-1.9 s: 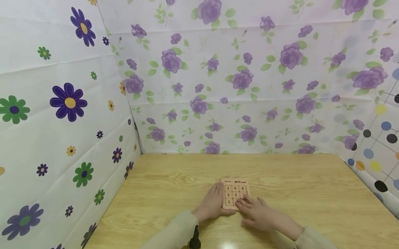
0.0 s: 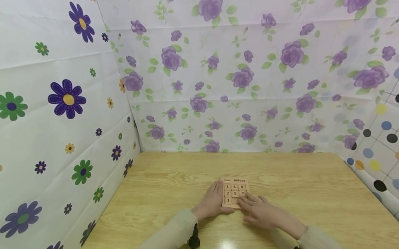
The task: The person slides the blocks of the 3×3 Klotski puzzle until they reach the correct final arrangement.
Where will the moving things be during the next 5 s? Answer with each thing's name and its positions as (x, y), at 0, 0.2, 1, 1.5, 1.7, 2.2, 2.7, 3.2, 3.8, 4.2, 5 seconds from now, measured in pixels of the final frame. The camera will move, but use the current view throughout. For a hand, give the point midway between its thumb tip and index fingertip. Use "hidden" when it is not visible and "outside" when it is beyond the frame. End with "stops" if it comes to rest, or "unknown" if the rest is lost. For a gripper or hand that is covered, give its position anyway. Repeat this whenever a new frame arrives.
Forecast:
right hand: (236, 206) (233, 207) (226, 209) (229, 209) (230, 209) (231, 209) (234, 209) (234, 207) (229, 203) unknown

